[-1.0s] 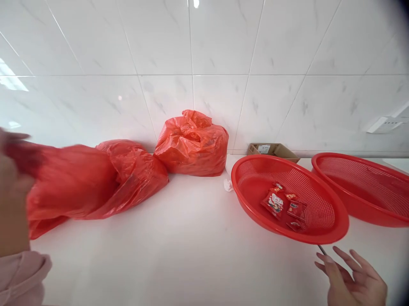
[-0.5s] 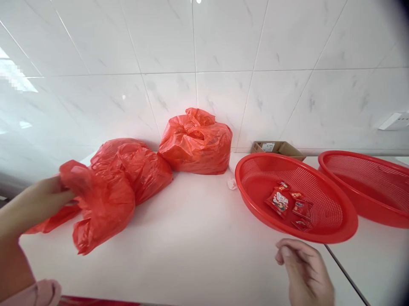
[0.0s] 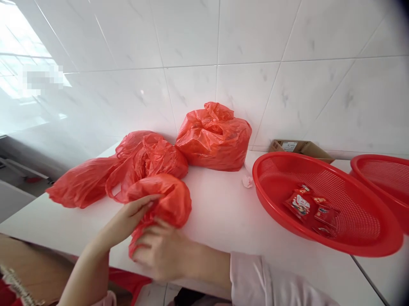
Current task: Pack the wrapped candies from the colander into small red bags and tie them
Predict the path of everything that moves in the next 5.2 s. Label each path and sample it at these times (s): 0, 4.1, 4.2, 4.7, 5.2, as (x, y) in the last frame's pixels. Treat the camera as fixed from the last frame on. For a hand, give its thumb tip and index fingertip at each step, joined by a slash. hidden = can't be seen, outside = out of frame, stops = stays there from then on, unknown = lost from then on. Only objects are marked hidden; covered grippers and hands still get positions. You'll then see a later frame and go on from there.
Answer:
small red plastic bag: hidden (220, 226) (218, 215) (234, 229) (235, 226)
bundle of empty red plastic bags: (160, 207) (140, 160) stops
right hand: (137, 263)/(137, 258) (255, 225)/(254, 221) (273, 224)/(274, 222) (275, 218)/(277, 213) (260, 238)/(254, 228)

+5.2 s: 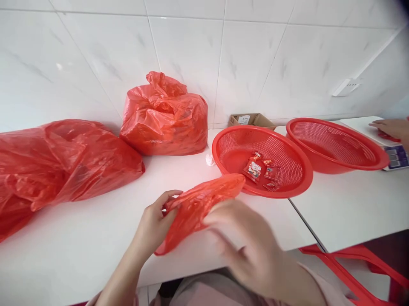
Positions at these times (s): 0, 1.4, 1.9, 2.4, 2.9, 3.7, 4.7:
small red plastic bag: (195, 211) (221, 218) (216, 212) (214, 217) (215, 217) (213, 214) (212, 212)
large red candy packet with cartoon print: (254, 170) (252, 168) (240, 169) (213, 209) stops
square red candy packet: (272, 172) hidden hidden hidden hidden (202, 195) (202, 195)
small dark red wrapped candy: (271, 184) (271, 184) (271, 184) (271, 184) (271, 184) (259, 183) (199, 210)
left hand: (176, 205)/(179, 196) (192, 202)/(201, 189) (192, 198)/(196, 179) (192, 205)/(196, 179) (192, 204)/(195, 179) (189, 196)/(190, 175) (188, 195)/(189, 174)
right hand: (213, 218)/(207, 210) (254, 174)/(249, 161) (232, 166)/(234, 163) (246, 164)/(244, 161) unknown

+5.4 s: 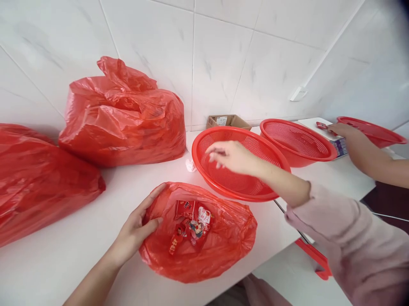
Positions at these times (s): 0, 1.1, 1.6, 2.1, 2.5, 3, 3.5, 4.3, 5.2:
small red plastic bag: (198, 232) (198, 235) (185, 235) (139, 295) (182, 257) (167, 248) (163, 231) hidden (117, 260)
left hand: (163, 214)/(165, 185) (163, 214)/(164, 184) (132, 225)/(144, 197) unknown
right hand: (214, 158)/(206, 157) (184, 201)/(181, 202) (237, 242)/(232, 235) (286, 163)/(251, 171) (209, 155)/(164, 167) (181, 172)/(176, 169) (172, 177)/(149, 174) (240, 180)/(232, 197) (155, 230)/(145, 233)

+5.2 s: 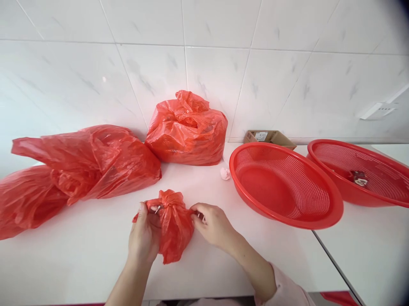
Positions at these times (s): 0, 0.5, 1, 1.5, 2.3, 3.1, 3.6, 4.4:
small red plastic bag: (173, 225) (181, 231) (197, 232) (204, 237) (205, 245) (210, 241) (205, 251) (206, 244)
left hand: (146, 201)/(155, 214) (135, 206)/(140, 222) (189, 228)/(201, 229) (187, 231)/(189, 238) (203, 240)/(205, 245) (155, 230)/(156, 257) (210, 219)/(211, 230) (200, 226)/(196, 222)
right hand: (195, 216)/(188, 216) (214, 204)/(217, 210) unknown

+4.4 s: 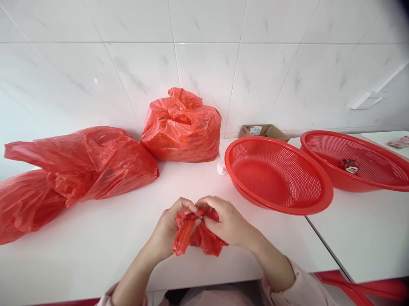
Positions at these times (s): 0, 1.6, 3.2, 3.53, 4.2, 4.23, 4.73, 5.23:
bundle of empty red plastic bags: (64, 165) (64, 165) (64, 165) (63, 167) (18, 143) (15, 141) (74, 180) (85, 179)
right hand: (207, 215)/(197, 209) (204, 228)/(201, 235) (197, 235)/(196, 242) (200, 233)/(194, 232) (198, 235)/(194, 239) (199, 235)/(194, 239) (73, 196)/(74, 193) (127, 152)/(128, 156)

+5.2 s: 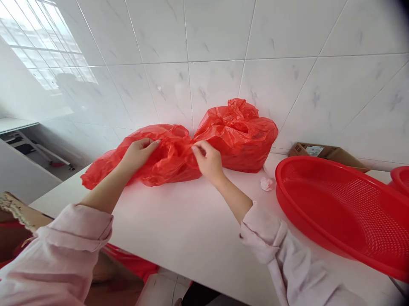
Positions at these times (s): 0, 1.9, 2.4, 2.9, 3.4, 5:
bundle of empty red plastic bags: (160, 162) (148, 163) stops
small red plastic bag: (187, 151) (279, 205) (260, 240) (241, 247) (240, 227) outside
red plastic colander: (401, 179) (401, 179) (401, 179) (401, 179) (401, 179) outside
left hand: (163, 144)/(159, 148) (210, 180)/(211, 170) (221, 194)/(217, 192) (222, 214)/(216, 207) (215, 212)/(219, 206) (327, 252)/(326, 237)
right hand: (195, 147)/(193, 151) (316, 163)/(308, 161) (336, 304)/(304, 287) (268, 255)/(252, 234) (290, 256)/(274, 224) outside

